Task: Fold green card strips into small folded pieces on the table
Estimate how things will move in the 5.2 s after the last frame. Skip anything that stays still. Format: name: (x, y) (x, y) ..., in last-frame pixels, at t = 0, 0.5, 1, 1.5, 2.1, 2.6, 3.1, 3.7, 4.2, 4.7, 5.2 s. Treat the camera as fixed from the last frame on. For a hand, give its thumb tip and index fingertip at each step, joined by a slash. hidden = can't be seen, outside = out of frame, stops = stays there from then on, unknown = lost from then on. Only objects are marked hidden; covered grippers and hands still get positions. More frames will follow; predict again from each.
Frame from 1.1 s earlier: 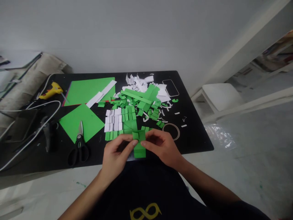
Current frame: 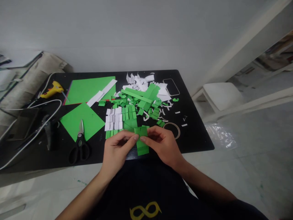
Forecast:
creased green card strip: (142, 141) (142, 142) (144, 143) (143, 146) (142, 146) (142, 147) (143, 143) (141, 147) (141, 147) (141, 143) (141, 144)
left hand: (137, 136)/(137, 139) (138, 134)/(136, 137) (139, 132)/(137, 138) (138, 133)/(136, 140) (137, 136)/(135, 138) (138, 136)/(136, 139) (138, 139)/(136, 139) (135, 139)/(137, 140) (134, 141)/(139, 143) (137, 139)/(138, 140) (138, 140)/(138, 140)
right hand: (138, 140)/(144, 137) (137, 142)/(142, 137) (135, 138)/(145, 143) (137, 139)/(148, 145) (136, 140)/(145, 145) (137, 140)/(147, 146) (137, 139)/(146, 142) (141, 140)/(143, 138) (141, 140)/(144, 138) (140, 139)/(142, 136) (141, 138)/(142, 139)

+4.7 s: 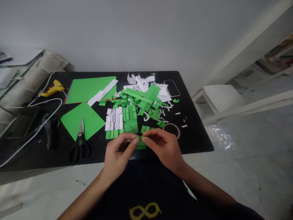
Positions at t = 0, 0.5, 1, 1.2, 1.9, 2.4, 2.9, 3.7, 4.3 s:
creased green card strip: (141, 144) (141, 144) (141, 144) (141, 145) (141, 146) (141, 147) (144, 148) (145, 155) (145, 157)
left hand: (138, 139)/(138, 140) (139, 140)/(139, 140) (139, 139)/(139, 141) (139, 139)/(139, 142) (139, 139)/(140, 142) (139, 139)/(139, 142) (137, 140)/(139, 141) (139, 143)/(141, 140) (137, 147)/(135, 138)
right hand: (141, 139)/(143, 136) (141, 138)/(142, 139) (140, 140)/(142, 141) (140, 141)/(142, 142) (141, 140)/(141, 142) (140, 141)/(142, 143) (143, 138)/(139, 143) (139, 155)/(140, 147) (140, 153)/(138, 146)

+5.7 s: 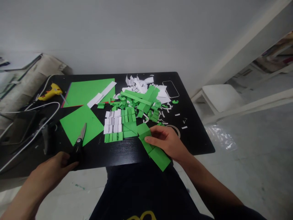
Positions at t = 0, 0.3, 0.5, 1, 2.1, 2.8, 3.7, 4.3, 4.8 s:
black-handled scissors: (77, 147) (85, 149) (89, 150) (105, 155) (117, 152) (116, 153) (117, 152) (118, 151) (113, 146)
right hand: (143, 143)/(144, 137) (144, 140)/(145, 135) (144, 139)/(145, 135) (144, 137)/(145, 138) (140, 141)/(142, 145) (140, 141)/(142, 145) (141, 142)/(141, 145) (140, 140)/(141, 144) (141, 137)/(142, 138)

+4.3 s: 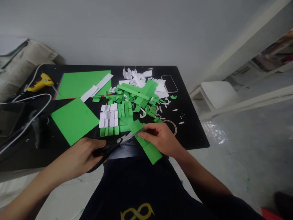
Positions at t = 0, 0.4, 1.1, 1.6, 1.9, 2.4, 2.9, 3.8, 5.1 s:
creased green card strip: (146, 142) (148, 142) (148, 137) (143, 131) (143, 129) (140, 130) (138, 132) (137, 133) (138, 137)
black-handled scissors: (114, 145) (108, 140) (83, 131) (79, 128) (80, 130) (77, 131) stops
left hand: (105, 153)/(99, 160) (110, 147)/(98, 155) (89, 136)/(81, 143) (84, 132)/(69, 140) (80, 137)/(69, 138) (136, 137)/(135, 141) (133, 134)/(132, 144) (132, 135)/(133, 138) (136, 139)/(133, 139)
right hand: (136, 134)/(138, 138) (138, 131)/(138, 132) (144, 128)/(142, 125) (143, 132)/(143, 116) (143, 131)/(145, 114) (137, 136)/(144, 117) (136, 137)/(145, 122) (136, 138)/(140, 137) (136, 139)/(140, 136)

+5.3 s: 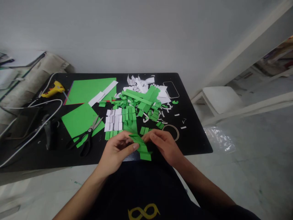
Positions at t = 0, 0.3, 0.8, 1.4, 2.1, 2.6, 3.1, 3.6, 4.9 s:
creased green card strip: (141, 147) (138, 154) (141, 142) (141, 141) (146, 136) (149, 130) (149, 130) (148, 132) (147, 130)
black-handled scissors: (87, 134) (87, 134) (87, 134) (87, 134) (88, 134) (80, 135) (111, 149) (124, 147) (125, 145)
left hand: (139, 144)/(136, 144) (135, 149)/(134, 151) (137, 143)/(132, 147) (137, 140)/(134, 149) (86, 140)/(76, 139) (80, 144)/(75, 143) (116, 160)/(107, 158) (120, 154)/(114, 156) (121, 151)/(115, 157)
right hand: (144, 138)/(144, 143) (137, 154)/(135, 147) (137, 142)/(143, 141) (137, 141)/(141, 142) (142, 136)/(148, 135) (146, 133)/(147, 132) (147, 134)/(147, 133) (146, 136)/(145, 137) (144, 132)/(143, 134)

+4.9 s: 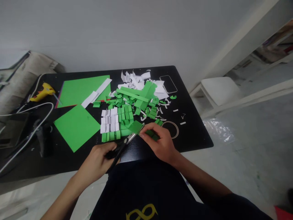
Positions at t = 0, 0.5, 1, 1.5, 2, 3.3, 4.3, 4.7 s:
creased green card strip: (144, 130) (147, 133) (144, 137) (139, 145) (139, 144) (136, 142) (136, 139) (135, 143)
black-handled scissors: (122, 147) (98, 134) (76, 134) (75, 137) stops
left hand: (119, 153)/(113, 160) (103, 142)/(93, 151) (79, 142)/(73, 148) (116, 138)/(116, 136) (130, 140)/(134, 138) (134, 142)/(134, 139) (134, 139)/(128, 134) (134, 139)/(132, 137)
right hand: (142, 133)/(140, 135) (141, 132)/(142, 122) (140, 135)/(145, 133) (137, 140)/(137, 138) (137, 143)/(135, 135) (135, 147)/(137, 141) (137, 144)/(138, 130) (137, 144)/(137, 137)

